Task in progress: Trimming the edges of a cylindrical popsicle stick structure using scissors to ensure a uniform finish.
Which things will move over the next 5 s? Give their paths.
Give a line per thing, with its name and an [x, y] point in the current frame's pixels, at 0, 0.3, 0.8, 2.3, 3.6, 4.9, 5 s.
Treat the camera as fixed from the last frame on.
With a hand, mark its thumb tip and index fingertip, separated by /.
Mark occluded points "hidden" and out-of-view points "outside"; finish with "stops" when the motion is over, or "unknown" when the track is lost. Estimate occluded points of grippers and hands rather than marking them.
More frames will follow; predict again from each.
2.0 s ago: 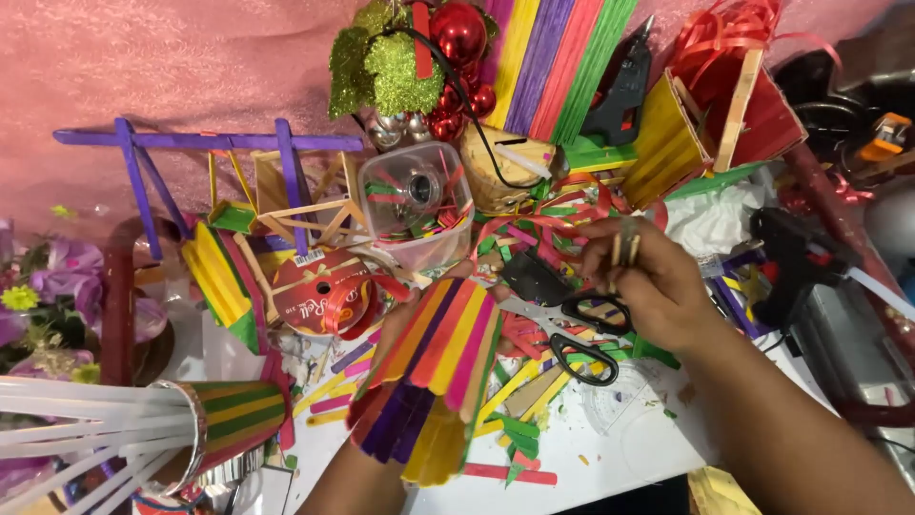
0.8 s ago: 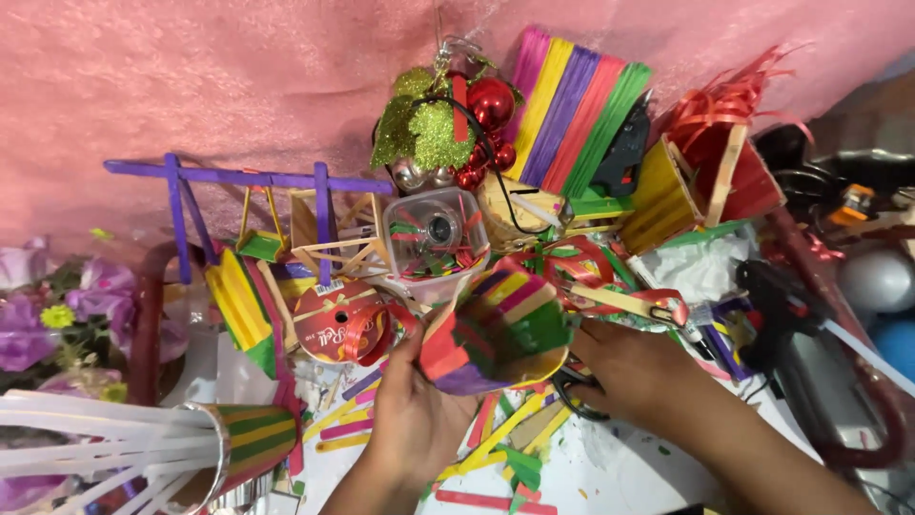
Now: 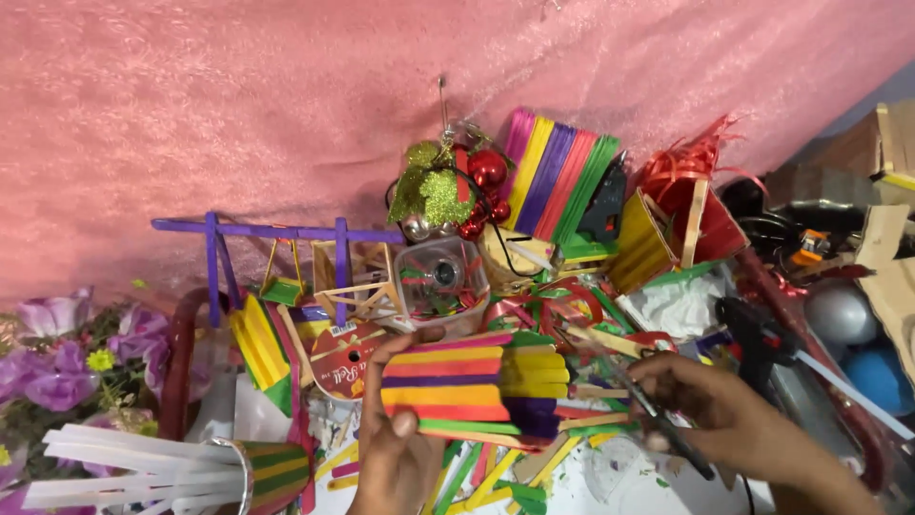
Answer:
multicolored popsicle stick cylinder: [472, 386] [479, 385] [485, 407] [492, 430] [513, 408] [515, 425] [515, 413]
black-handled scissors: [640, 401] [630, 428] [588, 400] [570, 385] [640, 444] [598, 422] [589, 408]
left hand: [411, 410]/[411, 339] [442, 422]/[406, 360] [438, 418]/[427, 384] [507, 402]/[500, 391] [512, 448]/[489, 359] [515, 495]/[507, 377] [509, 465]/[505, 364]
right hand: [646, 442]/[627, 388] [633, 475]/[601, 401] [621, 479]/[575, 407] [591, 402]/[588, 362] [631, 479]/[599, 418] [605, 477]/[596, 415] [600, 468]/[595, 410]

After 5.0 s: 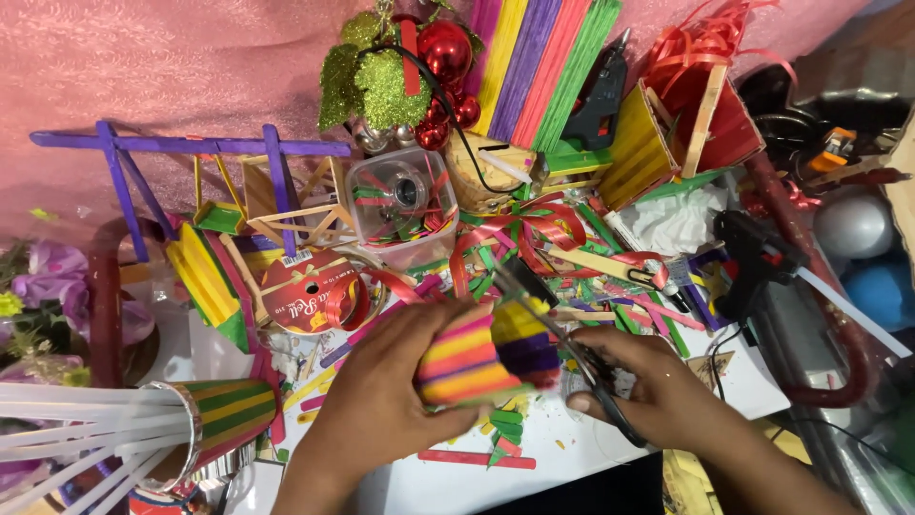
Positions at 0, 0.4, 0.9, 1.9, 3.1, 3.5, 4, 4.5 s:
multicolored popsicle stick cylinder: [483, 355] [488, 356] [484, 364] [481, 360] [446, 347] [451, 324] [462, 338] [452, 341]
black-handled scissors: [566, 343] [572, 358] [573, 365] [571, 367] [552, 342] [541, 308] [539, 324] [547, 340]
left hand: [477, 408]/[471, 303] [492, 414]/[467, 303] [485, 421]/[473, 308] [481, 414]/[469, 308] [450, 411]/[445, 307] [458, 377]/[424, 271] [477, 372]/[445, 279] [472, 388]/[443, 292]
right hand: [575, 402]/[574, 343] [570, 406]/[562, 347] [572, 410]/[563, 355] [562, 418]/[558, 351] [549, 382]/[539, 331] [544, 359]/[531, 306] [540, 375]/[531, 317] [544, 387]/[532, 321]

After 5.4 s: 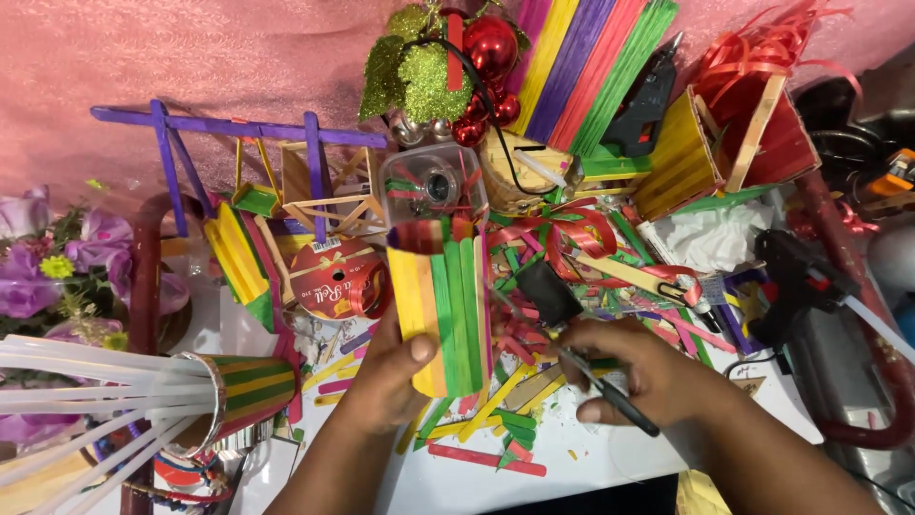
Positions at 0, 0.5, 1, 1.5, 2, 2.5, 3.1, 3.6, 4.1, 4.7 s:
multicolored popsicle stick cylinder: [442, 308] [467, 311] [485, 324] [456, 310] [460, 320] [466, 334] [427, 299] [473, 311] [487, 310] [481, 302]
black-handled scissors: [579, 365] [590, 344] [581, 341] [581, 333] [609, 353] [641, 365] [652, 335] [594, 289] hidden hidden
left hand: [433, 345]/[463, 274] [468, 343]/[425, 263] [488, 328]/[451, 284] [429, 308]/[428, 266] [473, 344]/[430, 273] [473, 345]/[436, 279] [464, 358]/[407, 255] [485, 392]/[482, 286] [514, 376]/[481, 286] [510, 364]/[478, 287]
right hand: [581, 414]/[558, 366] [585, 398]/[561, 324] [572, 390]/[560, 325] [588, 381]/[573, 325] [633, 413]/[606, 360] [677, 432]/[642, 364] [660, 391]/[640, 336] [606, 314]/[603, 274] [533, 344]/[535, 295] [523, 339]/[534, 296]

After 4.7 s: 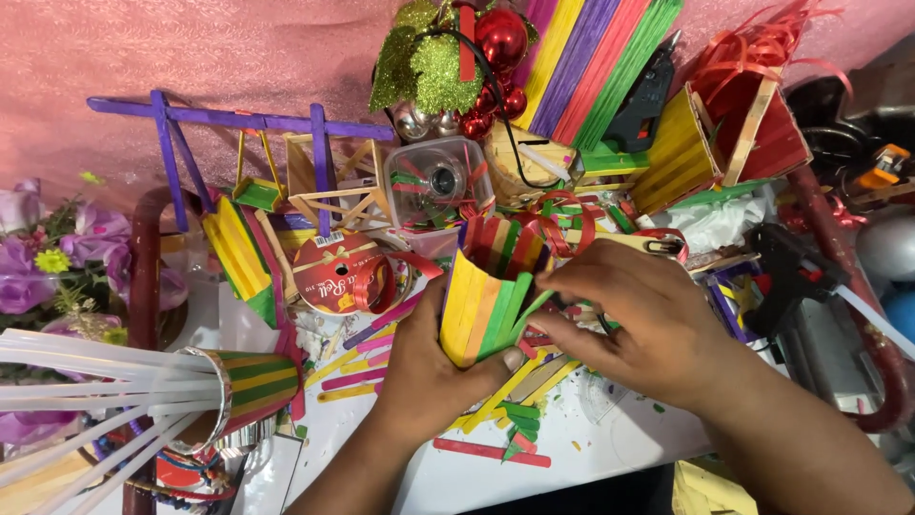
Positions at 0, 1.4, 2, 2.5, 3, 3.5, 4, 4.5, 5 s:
multicolored popsicle stick cylinder: [490, 290] [495, 292] [465, 278] [490, 292] [487, 381] [481, 348] [484, 366] [471, 366] [502, 363]
green popsicle stick: [530, 310] [519, 329] [505, 315] [533, 334] hidden hidden hidden hidden hidden
left hand: [518, 352]/[484, 278] [520, 350]/[475, 282] [502, 335]/[450, 274] [513, 352]/[446, 260] [508, 399]/[431, 329] [466, 324]/[420, 299] [486, 366]/[417, 314] [473, 378]/[412, 316] [525, 379]/[448, 293]
right hand: [533, 325]/[546, 281] [529, 316]/[541, 318] [517, 359]/[519, 323] [556, 342]/[538, 321] [552, 375]/[545, 347] [538, 352]/[538, 321] [565, 369]/[551, 339] [572, 379]/[544, 338] [544, 365]/[548, 352]

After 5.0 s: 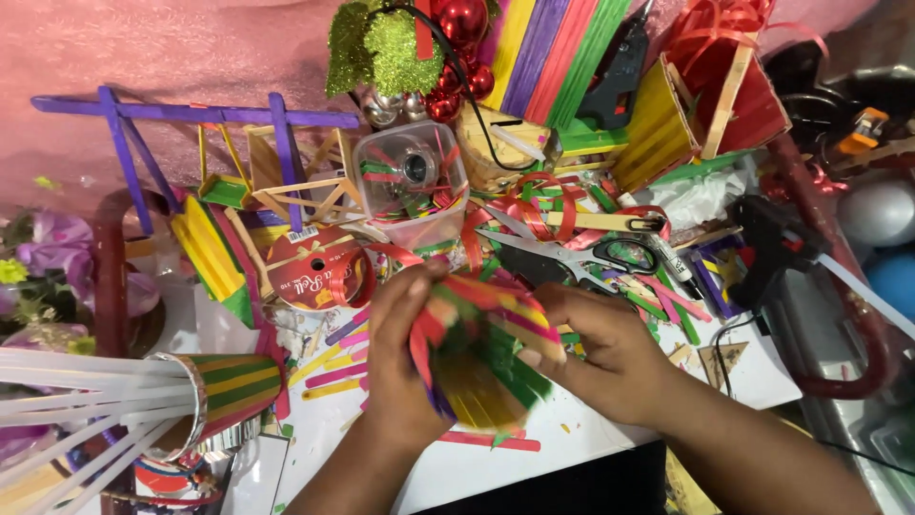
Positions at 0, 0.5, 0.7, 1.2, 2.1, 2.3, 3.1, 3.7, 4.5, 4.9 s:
multicolored popsicle stick cylinder: [480, 352] [497, 347] [466, 334] [391, 270] [484, 309] [496, 314] [520, 327] [521, 281] [507, 296] [516, 294]
cream utility knife: [608, 222] [608, 222] [608, 222] [591, 230] [687, 230] [707, 246] [635, 310] [591, 339] [561, 334] [583, 337]
left hand: [505, 367]/[419, 284] [493, 342]/[438, 288] [482, 352]/[410, 270] [427, 331]/[382, 257] [492, 333]/[427, 233] [508, 341]/[449, 235] [515, 282]/[520, 278] [492, 306]/[487, 294] [487, 322]/[499, 308] [519, 307]/[516, 294]
right hand: [523, 352]/[527, 339] [531, 348]/[519, 327] [557, 331]/[534, 321] [604, 239]/[597, 223] [702, 260]/[698, 222] [698, 269]/[692, 226] [641, 341]/[600, 319] [601, 380]/[579, 312] [580, 378]/[547, 309] [597, 373]/[579, 304]

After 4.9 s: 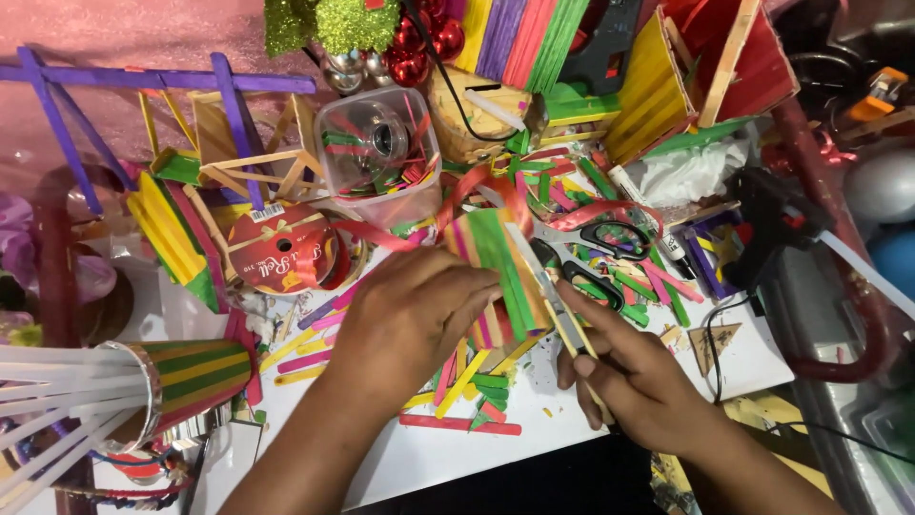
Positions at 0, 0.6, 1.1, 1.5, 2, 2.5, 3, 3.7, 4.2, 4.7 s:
multicolored popsicle stick cylinder: [493, 278] [498, 281] [500, 279] [502, 280] [504, 287] [504, 291] [492, 282] [495, 284] [476, 271] [482, 270]
cream utility knife: [566, 323] [556, 356] [561, 368] [557, 379] [626, 312] [636, 261] [588, 253] hidden hidden hidden
left hand: [496, 291]/[492, 278] [485, 299]/[477, 294] [479, 300]/[478, 300] [485, 290]/[481, 290] [448, 316]/[497, 257] [512, 328]/[471, 256] [502, 321]/[467, 240] [505, 327]/[473, 242] [484, 309]/[448, 229] [488, 314]/[450, 229]
right hand: [581, 360]/[564, 286] [572, 386]/[540, 314] [573, 391]/[537, 320] [571, 398]/[528, 335] [640, 343]/[609, 304] [650, 294]/[632, 287] [619, 272]/[609, 230] [535, 290]/[533, 283] [518, 280]/[530, 268] [503, 302]/[531, 291]

